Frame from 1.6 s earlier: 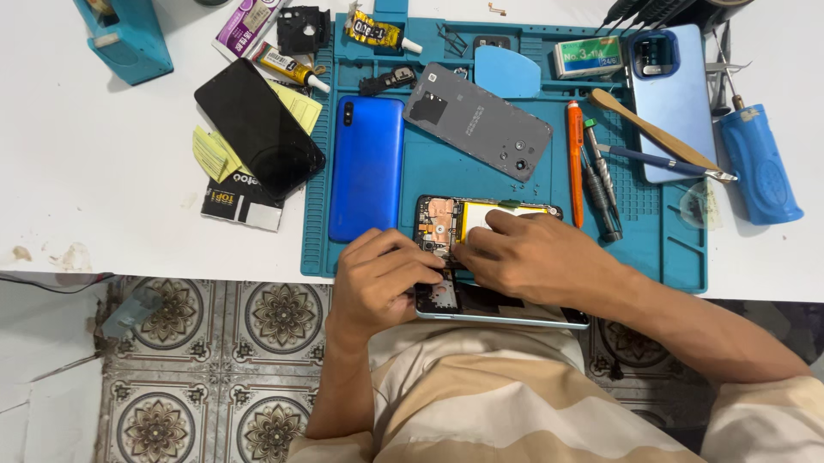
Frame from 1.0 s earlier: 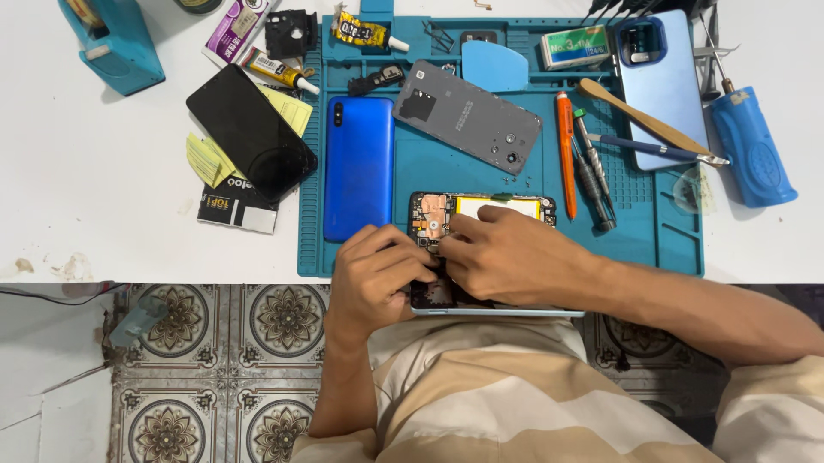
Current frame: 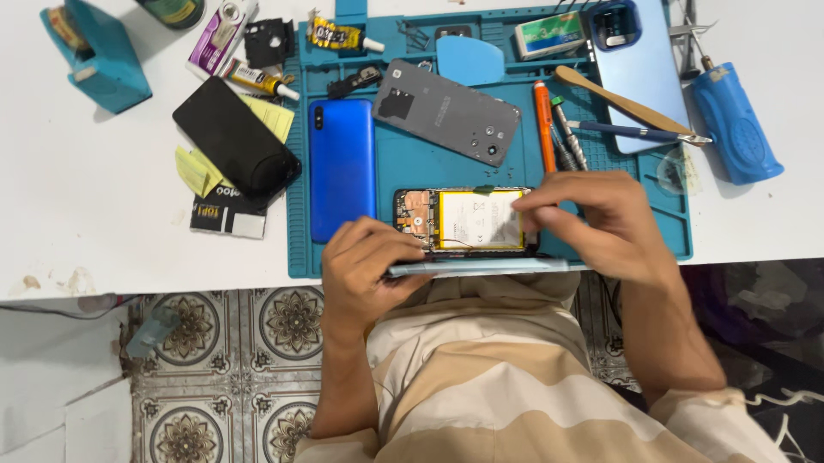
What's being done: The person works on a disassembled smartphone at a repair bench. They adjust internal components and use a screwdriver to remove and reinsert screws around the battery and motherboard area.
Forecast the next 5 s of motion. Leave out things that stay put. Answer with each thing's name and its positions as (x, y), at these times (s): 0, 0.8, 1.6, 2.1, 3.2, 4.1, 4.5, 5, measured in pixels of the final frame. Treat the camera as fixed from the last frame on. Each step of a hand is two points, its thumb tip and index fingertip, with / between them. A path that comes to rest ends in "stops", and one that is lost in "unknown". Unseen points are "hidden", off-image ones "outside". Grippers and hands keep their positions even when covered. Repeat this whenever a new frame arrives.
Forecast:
opened smartphone with exposed battery: (466, 220) (461, 225) (459, 219) (457, 216) (471, 204) (461, 191) (466, 188) (467, 186)
phone midframe with light blue rim: (479, 266) (461, 227) (459, 221) (456, 216) (471, 204) (461, 191) (466, 188) (467, 186)
left hand: (439, 269)/(418, 253) (443, 272)/(398, 197) (443, 261)/(403, 188) (446, 256)/(406, 182) (474, 252)/(416, 192) (445, 228)/(409, 180) (417, 238)/(440, 207) (391, 228)/(446, 222)
right hand: (536, 215)/(518, 205) (512, 271)/(526, 193) (522, 262)/(540, 238) (519, 263)/(537, 250) (566, 200)/(536, 183) (556, 190)/(527, 196) (568, 184)/(534, 181) (561, 184)/(531, 178)

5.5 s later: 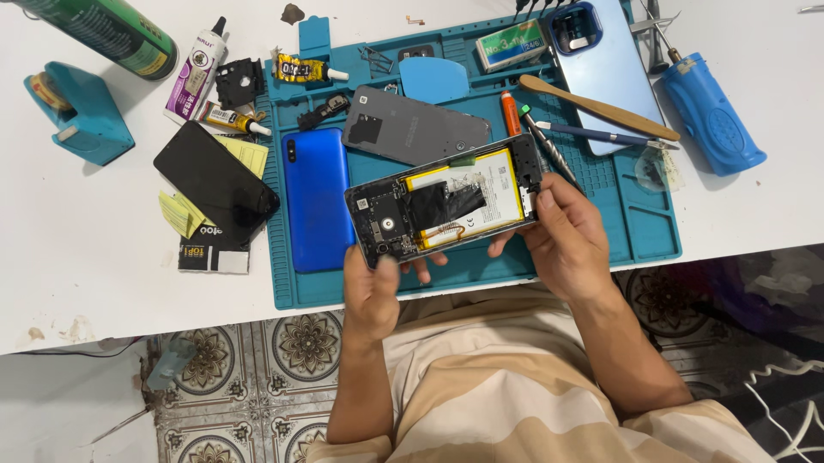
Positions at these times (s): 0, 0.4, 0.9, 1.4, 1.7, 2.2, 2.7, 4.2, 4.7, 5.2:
opened smartphone with exposed battery: (445, 201) (450, 201) (462, 213) (449, 236) (453, 250) (452, 246) (454, 245) (446, 239) (445, 245) (443, 246)
phone midframe with light blue rim: (445, 201) (450, 201) (462, 213) (449, 236) (453, 250) (452, 246) (454, 245) (446, 239) (445, 245) (443, 246)
left hand: (391, 252)/(424, 230) (411, 254)/(430, 228) (368, 240)/(420, 235) (357, 225)/(391, 219) (371, 229)/(407, 231) (366, 219)/(398, 212) (384, 221)/(405, 213) (366, 221)/(375, 202) (360, 221)/(377, 212) (354, 223)/(371, 214)
right hand: (546, 194)/(512, 191) (546, 190)/(514, 189) (583, 183)/(517, 177) (566, 208)/(504, 211) (555, 209)/(520, 244) (543, 210)/(511, 230) (512, 240)/(524, 208) (512, 207)/(504, 182) (516, 214)/(504, 195) (535, 217)/(512, 192)

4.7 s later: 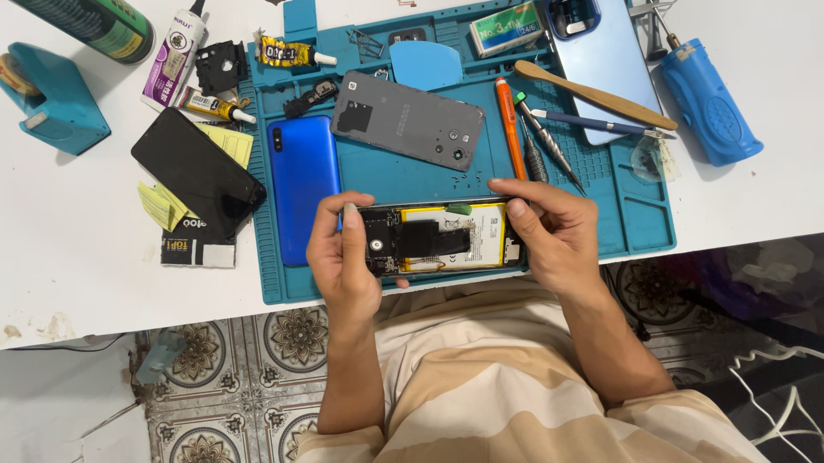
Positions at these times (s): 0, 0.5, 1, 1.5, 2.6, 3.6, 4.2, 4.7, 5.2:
left hand: (350, 213)/(368, 203) (345, 215)/(362, 205) (345, 216)/(363, 206) (443, 245)/(399, 207) (471, 270)/(456, 222) (468, 268)/(448, 226) (467, 264)/(447, 222) (469, 264)/(451, 219) (467, 270)/(455, 225)
right hand: (510, 204)/(497, 185) (529, 208)/(505, 182) (521, 204)/(503, 199) (517, 201)/(509, 185) (519, 205)/(505, 190) (513, 214)/(502, 200) (517, 202)/(499, 187) (520, 198)/(498, 186) (512, 199)/(503, 198)

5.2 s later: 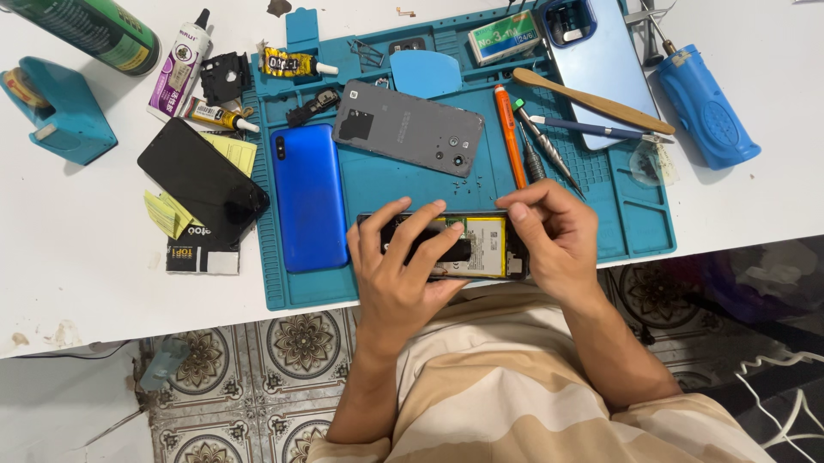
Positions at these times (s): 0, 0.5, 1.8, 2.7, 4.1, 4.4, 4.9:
left hand: (469, 275)/(456, 230) (472, 270)/(460, 228) (372, 227)/(381, 246) (408, 231)/(384, 223) (493, 272)/(456, 225) (488, 266)/(455, 228) (489, 267)/(470, 241)
right hand: (513, 204)/(503, 203) (511, 204)/(486, 214) (508, 212)/(501, 203) (512, 202)/(507, 182) (536, 196)/(515, 186) (525, 195)/(515, 190) (537, 206)/(524, 211)

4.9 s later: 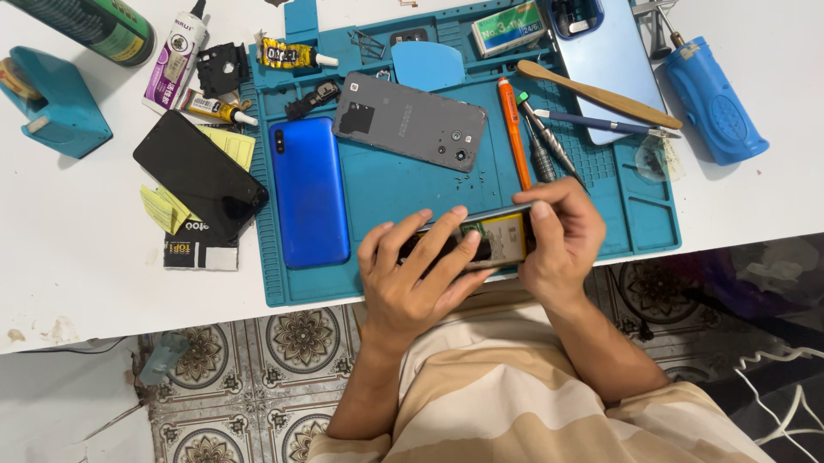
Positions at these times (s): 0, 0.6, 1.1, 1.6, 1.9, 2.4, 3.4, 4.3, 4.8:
opened smartphone with exposed battery: (461, 242) (461, 268) (460, 279) (448, 248) (442, 242) (436, 235) (469, 217) (497, 214) (489, 226)
phone midframe with light blue rim: (461, 242) (461, 268) (460, 279) (448, 248) (442, 242) (436, 235) (469, 217) (497, 214) (489, 226)
left hand: (491, 263)/(472, 236) (436, 265)/(407, 257) (441, 276)/(411, 260) (417, 221)/(393, 247) (412, 217)/(389, 221) (390, 217)/(374, 226) (381, 203)/(417, 173) (417, 238)/(447, 222) (438, 282)/(438, 198)
right hand: (540, 202)/(526, 206) (517, 272)/(524, 252) (516, 281)/(496, 262) (501, 207)/(485, 211) (522, 200)/(484, 206) (531, 187)/(491, 184) (465, 288)/(488, 170) (526, 257)/(481, 183) (534, 259)/(462, 200)

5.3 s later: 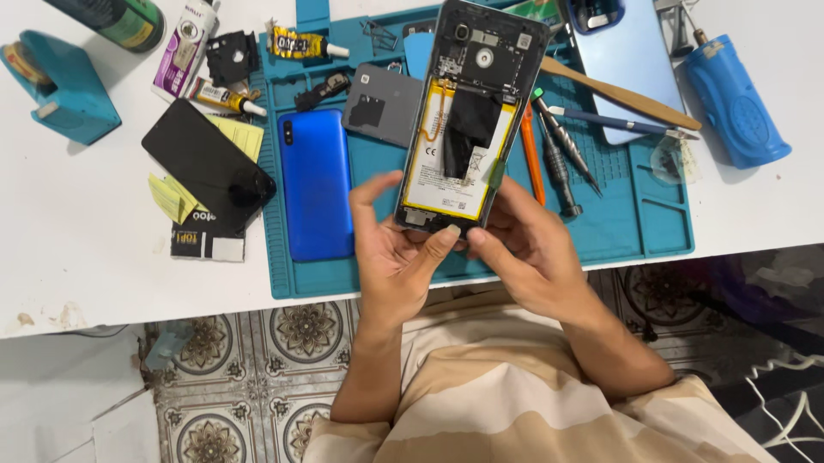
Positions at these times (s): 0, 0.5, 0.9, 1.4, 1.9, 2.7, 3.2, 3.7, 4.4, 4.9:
opened smartphone with exposed battery: (469, 122) (387, 152) (386, 152) (391, 156) (385, 159) (416, 173) (456, 200) (456, 205) (473, 219) (486, 233)
phone midframe with light blue rim: (469, 122) (387, 152) (386, 152) (391, 156) (385, 159) (416, 173) (456, 200) (456, 205) (473, 219) (486, 233)
left hand: (449, 232)/(400, 178) (426, 208)/(398, 166) (430, 209)/(407, 167) (453, 228)/(415, 162) (448, 228)/(398, 168) (461, 250)/(420, 185) (476, 273)/(450, 196) (477, 234)/(464, 203) (484, 254)/(474, 208) (488, 273)/(482, 227)
right hand: (475, 236)/(474, 169) (459, 240)/(467, 180) (462, 234)/(468, 189) (463, 242)/(470, 193) (483, 222)/(474, 212) (484, 224)/(491, 243) (496, 227)/(481, 229) (497, 221)/(477, 234) (521, 212)/(496, 236) (543, 212)/(504, 217)

